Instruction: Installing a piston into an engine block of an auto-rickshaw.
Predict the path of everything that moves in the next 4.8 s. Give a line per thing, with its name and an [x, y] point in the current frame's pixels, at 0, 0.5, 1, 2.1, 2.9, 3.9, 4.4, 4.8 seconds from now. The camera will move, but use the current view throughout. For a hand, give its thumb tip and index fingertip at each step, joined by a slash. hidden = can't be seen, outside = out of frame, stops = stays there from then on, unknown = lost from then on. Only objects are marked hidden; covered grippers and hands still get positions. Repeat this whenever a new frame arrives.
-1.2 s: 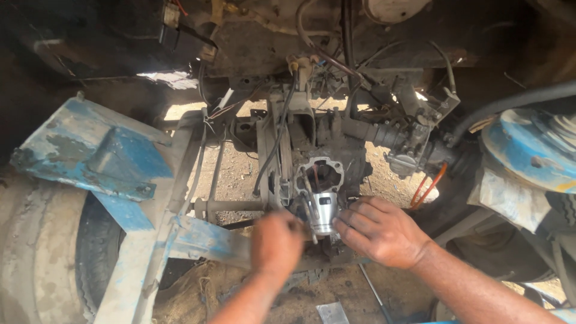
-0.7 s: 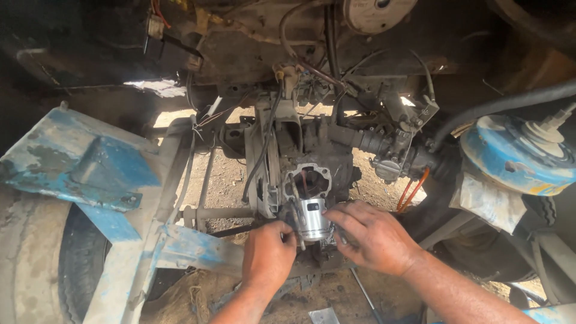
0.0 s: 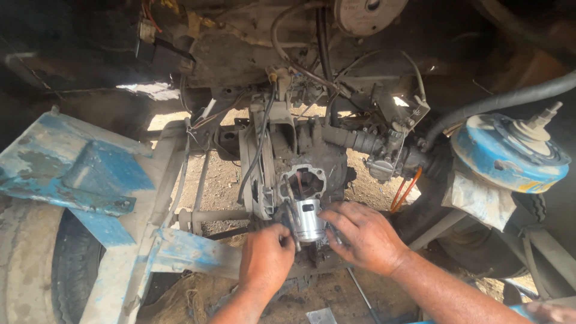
thin metal piston ring: hidden hidden hidden [311, 257] [309, 238] hidden hidden hidden
left hand: [288, 239]/[288, 236] [291, 239]/[290, 234] [286, 256]/[290, 247] [297, 259]/[292, 253] [292, 243]/[290, 240] [294, 240]/[284, 238] [288, 241]/[284, 239] [285, 242]/[283, 242]
right hand: [331, 235]/[323, 214] [334, 237]/[327, 207] [340, 251]/[343, 247] [345, 261]/[344, 252] [322, 252]/[314, 237] [343, 239]/[308, 230] [339, 243]/[307, 227] [335, 249]/[306, 227]

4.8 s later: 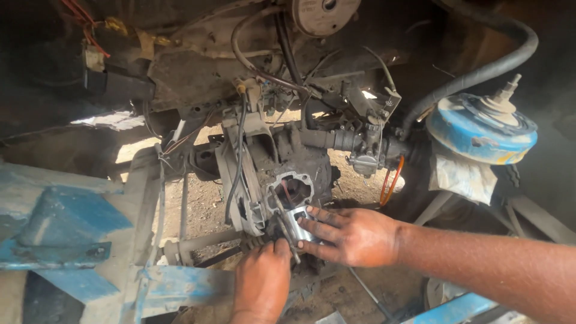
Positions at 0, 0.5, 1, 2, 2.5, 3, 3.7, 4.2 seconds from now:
left hand: [282, 255]/[280, 255] [282, 253]/[281, 255] [287, 255]/[285, 258] [314, 254]/[295, 262] [293, 256]/[289, 257] [287, 250]/[288, 257] [284, 268]/[286, 261] [289, 270]/[294, 255]
right hand: [334, 254]/[301, 237] [333, 256]/[307, 246] [328, 254]/[306, 244] [332, 267]/[328, 251] [333, 269]/[332, 253] [336, 269]/[333, 264] [336, 268]/[331, 253] [339, 274]/[335, 261]

